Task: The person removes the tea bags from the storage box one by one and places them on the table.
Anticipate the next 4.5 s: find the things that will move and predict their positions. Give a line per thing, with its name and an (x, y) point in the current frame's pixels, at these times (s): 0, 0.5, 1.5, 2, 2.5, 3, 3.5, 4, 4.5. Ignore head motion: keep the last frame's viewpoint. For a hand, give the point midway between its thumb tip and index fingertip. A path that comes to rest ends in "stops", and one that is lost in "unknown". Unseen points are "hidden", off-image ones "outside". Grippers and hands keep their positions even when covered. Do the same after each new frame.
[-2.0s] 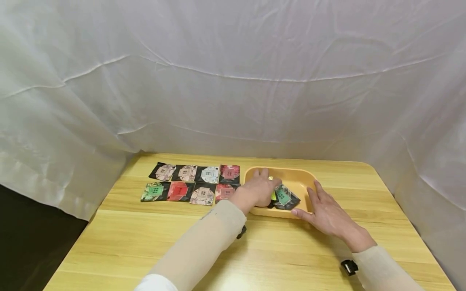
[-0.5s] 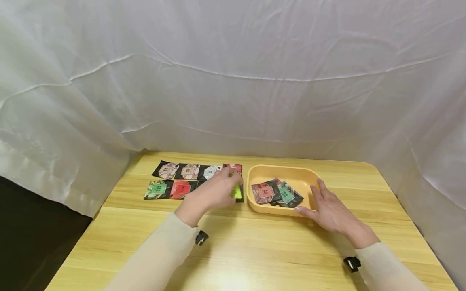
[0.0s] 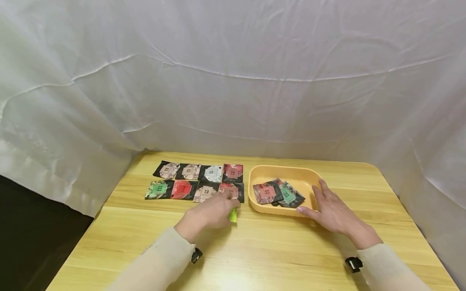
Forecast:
left hand: (238, 219) (235, 220) (238, 217) (245, 207) (264, 190) (277, 188) (282, 193) (281, 194) (285, 194)

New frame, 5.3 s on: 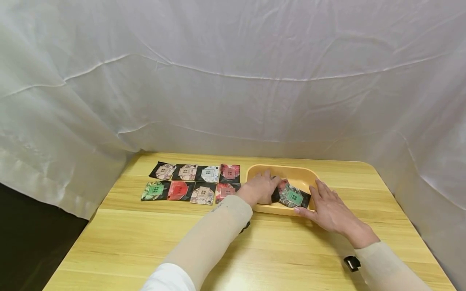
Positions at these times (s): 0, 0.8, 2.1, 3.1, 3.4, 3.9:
black tea bag with salmon-pink label: (275, 195) (275, 188) (216, 201) (205, 220) (205, 220) (200, 220)
left hand: (279, 190) (278, 186) (222, 199) (208, 220) (209, 220) (216, 204)

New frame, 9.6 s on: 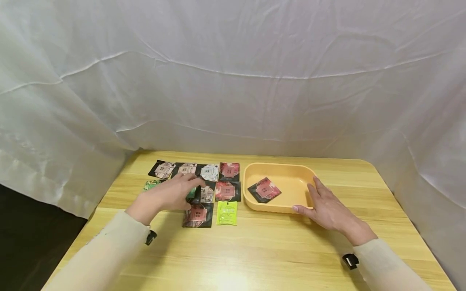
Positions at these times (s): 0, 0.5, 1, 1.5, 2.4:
black tea bag with green label: (193, 194) (176, 209) (176, 213) (176, 214) hidden
left hand: (199, 196) (183, 210) (183, 214) (184, 214) (240, 185)

